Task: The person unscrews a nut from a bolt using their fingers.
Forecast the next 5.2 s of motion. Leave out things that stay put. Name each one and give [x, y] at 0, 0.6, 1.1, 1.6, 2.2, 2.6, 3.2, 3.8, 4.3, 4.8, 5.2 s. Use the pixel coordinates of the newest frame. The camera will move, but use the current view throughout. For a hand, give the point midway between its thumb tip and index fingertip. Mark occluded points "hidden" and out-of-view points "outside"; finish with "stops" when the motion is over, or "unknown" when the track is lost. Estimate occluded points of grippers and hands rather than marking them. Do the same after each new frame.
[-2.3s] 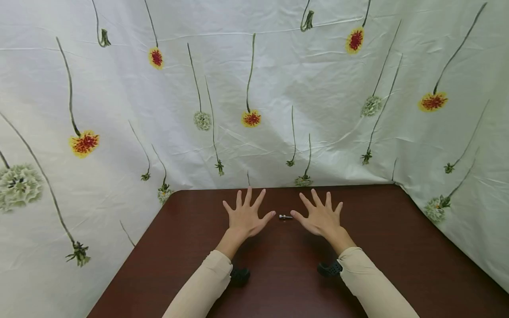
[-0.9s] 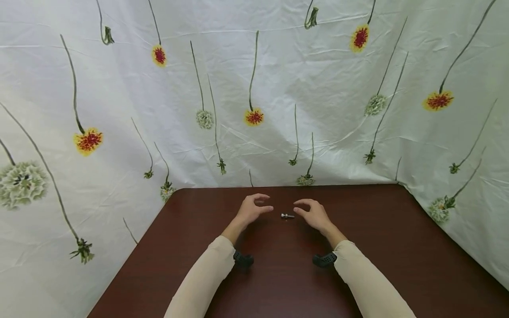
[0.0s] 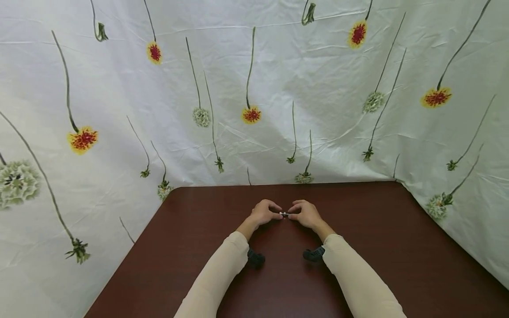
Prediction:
silver metal bolt: [285, 215] [285, 209] [287, 200] [284, 193] [284, 195] [283, 195] [283, 195] [284, 196] stops
small silver hex nut: [284, 215] [285, 209] [286, 200] [283, 193] [285, 195] stops
left hand: [273, 213] [273, 209] [274, 199] stops
right hand: [278, 214] [278, 210] [279, 199] [277, 192] [274, 195] stops

